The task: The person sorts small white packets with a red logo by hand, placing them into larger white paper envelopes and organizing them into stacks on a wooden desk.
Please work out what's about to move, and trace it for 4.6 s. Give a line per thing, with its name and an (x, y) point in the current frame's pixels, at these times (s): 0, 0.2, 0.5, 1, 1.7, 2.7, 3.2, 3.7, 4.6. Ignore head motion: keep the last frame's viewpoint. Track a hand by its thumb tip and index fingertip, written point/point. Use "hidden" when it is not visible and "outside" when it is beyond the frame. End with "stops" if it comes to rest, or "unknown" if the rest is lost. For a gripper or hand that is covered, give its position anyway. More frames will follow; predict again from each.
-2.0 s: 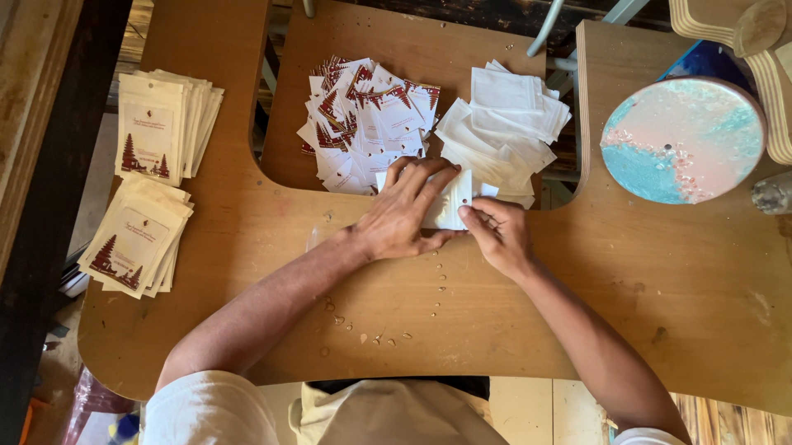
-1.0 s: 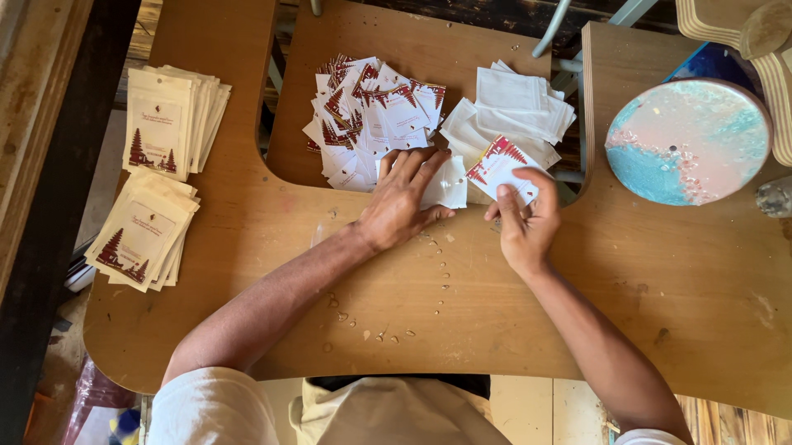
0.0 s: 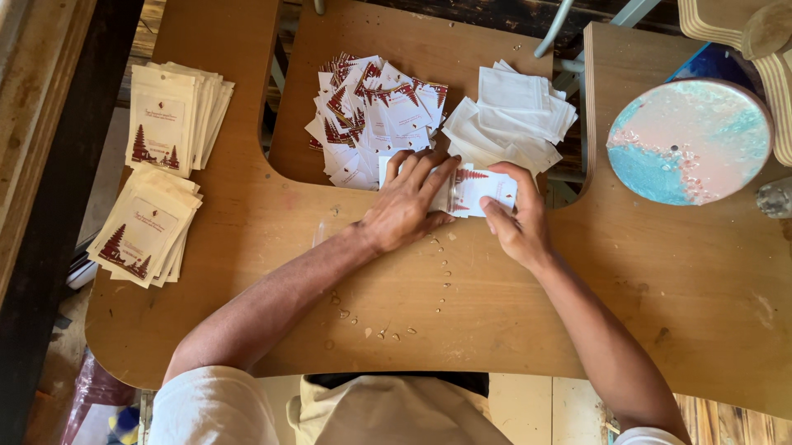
white pouch with clear front: (423, 183) (424, 185) (422, 183) (432, 192) (451, 191) (456, 201) (463, 211) (468, 201) (472, 196)
white card with red temple print: (480, 193) (476, 193) (475, 186) (472, 202) (481, 197) (469, 203) (465, 211) (465, 202) (467, 201)
left hand: (450, 219)/(455, 159) (450, 220)/(458, 163) (448, 215)/(452, 156) (455, 223)/(466, 172) (443, 190)/(437, 186) (442, 196)/(437, 203) (457, 206)/(451, 210) (449, 192)/(440, 198) (442, 175)/(442, 184)
right hand: (486, 200)/(490, 166) (478, 202)/(483, 164) (495, 194)/(499, 171) (470, 203)/(477, 203) (477, 197)/(480, 208) (480, 213)/(497, 232) (466, 213)/(480, 217) (474, 206)/(484, 214) (505, 187)/(502, 182)

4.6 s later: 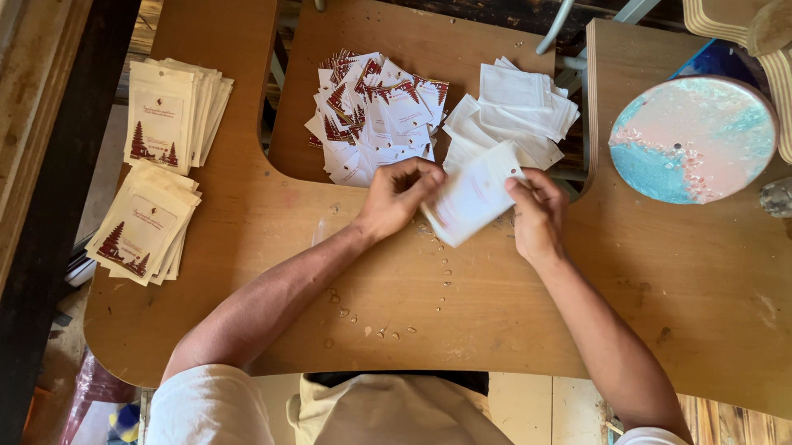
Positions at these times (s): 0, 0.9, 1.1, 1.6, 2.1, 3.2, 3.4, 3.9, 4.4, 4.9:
white pouch with clear front: (473, 194) (450, 238) (451, 238) (450, 230) (315, 216) (157, 116) (164, 107) (161, 115) stops
white card with red temple print: (468, 199) (447, 247) (448, 247) (446, 238) (313, 226) hidden hidden (160, 125) stops
left hand: (442, 172)/(442, 182) (459, 209)/(456, 203) (457, 210)/(457, 203) (442, 199)/(442, 193) (304, 177)/(302, 170) (119, 96)/(119, 62) (133, 98)/(121, 58) (381, 121)/(368, 77) (426, 130)/(413, 76) (496, 198)/(504, 135)
right hand: (505, 185)/(503, 180) (465, 216)/(468, 214) (467, 215)/(468, 212) (472, 210)/(473, 205) (476, 209)/(476, 206) (476, 206)/(476, 203) (475, 205)/(474, 202) (469, 209)/(469, 205) (469, 204)/(467, 203) (488, 191)/(484, 201)

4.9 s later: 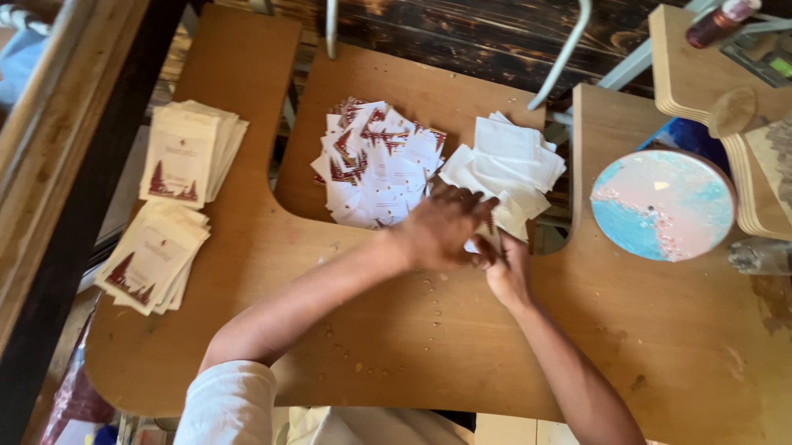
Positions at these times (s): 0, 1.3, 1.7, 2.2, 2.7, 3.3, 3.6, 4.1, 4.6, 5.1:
white pouch with clear front: hidden (500, 148) (446, 210) (443, 235) (440, 239) (411, 221) (412, 224) (417, 231) (421, 237) (422, 241)
white card with red temple print: (483, 240) (478, 237) (476, 238) (473, 254) (470, 253) (483, 238) (471, 250) (481, 246) (473, 257) (474, 257)
left hand: (484, 250)/(494, 193) (497, 182)/(513, 115) (446, 246)/(463, 183) (449, 273)/(467, 214) (449, 278)/(461, 221) (433, 250)/(440, 204) (434, 252)/(441, 206) (440, 261)/(448, 214) (443, 269)/(452, 220) (442, 274)/(453, 227)
right hand: (478, 240)/(474, 249) (482, 244)/(482, 230) (483, 242)/(478, 228) (463, 250)/(470, 261) (461, 247)/(470, 261) (474, 242)/(501, 203) (468, 251)/(470, 210) (479, 241)/(491, 219) (474, 246)/(466, 230) (468, 249)/(480, 217)

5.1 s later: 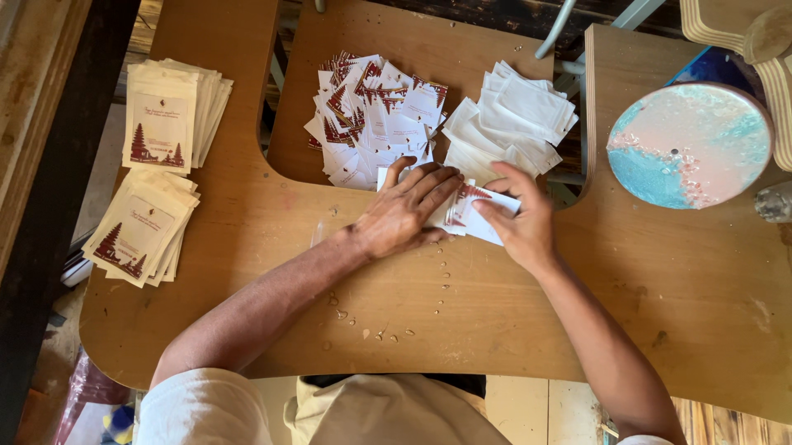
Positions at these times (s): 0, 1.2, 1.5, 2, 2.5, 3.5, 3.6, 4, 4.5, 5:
white pouch with clear front: (427, 198) (444, 175) (441, 186) (445, 195) (452, 206) (460, 206) (461, 204) (468, 219) (469, 214) (467, 221)
white card with red temple print: (483, 213) (489, 186) (481, 193) (478, 205) (470, 210) (463, 205) (462, 204) (466, 219) (464, 213) (460, 227)
left hand: (449, 233)/(460, 179) (441, 194)/(409, 130) (436, 194)/(430, 179) (443, 201)/(439, 190) (440, 214)/(438, 206) (443, 197)/(434, 207) (444, 198)/(436, 208) (448, 216)/(422, 232) (452, 210)/(432, 228) (442, 189)/(450, 195)
right hand: (476, 204)/(488, 169) (491, 190)/(488, 203) (480, 192)/(479, 215) (473, 205)/(474, 213) (467, 216)/(486, 219) (483, 216)/(495, 226) (485, 216)/(496, 227) (471, 218)/(491, 222) (471, 213)/(488, 221) (490, 200)/(497, 218)

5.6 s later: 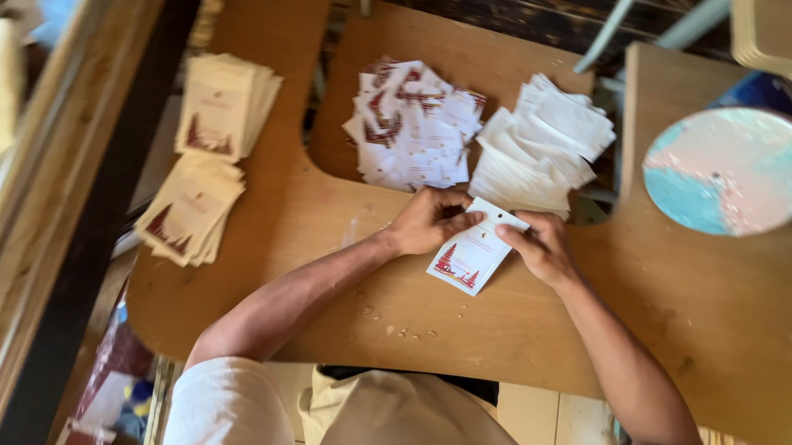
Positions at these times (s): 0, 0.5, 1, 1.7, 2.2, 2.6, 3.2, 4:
white pouch with clear front: (476, 246) (251, 201) (198, 200) (187, 212) stops
white card with red temple print: (471, 253) (249, 210) (221, 214) (183, 220) stops
white pouch with clear front: hidden hidden hidden hidden (562, 102) (556, 102) (526, 58) (447, 135)
left hand: (479, 223)/(472, 226) (250, 164)/(244, 172) (176, 173)/(166, 144) (431, 157)/(434, 132) (559, 155)/(570, 112) (577, 156)/(601, 109) (535, 79)/(546, 39) (490, 118)/(446, 71)
right hand: (495, 230)/(517, 249) (500, 225)/(499, 239) (502, 220)/(498, 228) (481, 230)/(480, 230) (481, 226)/(484, 237) (483, 225)/(485, 235) (476, 230)/(477, 235) (476, 230)/(476, 236)

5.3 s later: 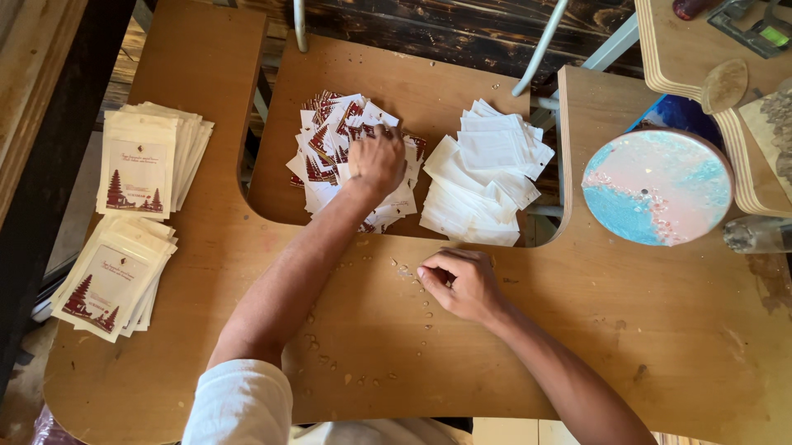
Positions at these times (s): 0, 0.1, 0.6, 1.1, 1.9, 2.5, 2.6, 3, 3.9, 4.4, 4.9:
white pouch with clear front: (386, 183) (386, 181) (390, 174) (393, 169) (405, 260) (418, 222) (412, 222) (401, 224) (402, 232) stops
white card with red temple print: hidden hidden (381, 120) (382, 120) (451, 238) (469, 225) (470, 224) (469, 232) (471, 230) (468, 245) (471, 243)
left hand: (398, 159)/(388, 133) (401, 159)/(392, 132) (411, 169)/(396, 135) (400, 151)/(395, 129) (436, 217)/(433, 201) (448, 257)/(433, 191) (442, 256)/(427, 190) (426, 255)/(415, 194) (433, 270)/(429, 206) stops
right hand: (421, 268)/(422, 274) (420, 268)/(421, 275) (420, 269)/(421, 277) (423, 267)/(421, 269) (446, 243)/(443, 254) (454, 231)/(455, 244) (458, 229)/(459, 241) (463, 233)/(472, 253) (470, 231)/(473, 233) (464, 245)/(468, 245) (470, 244)/(474, 241)

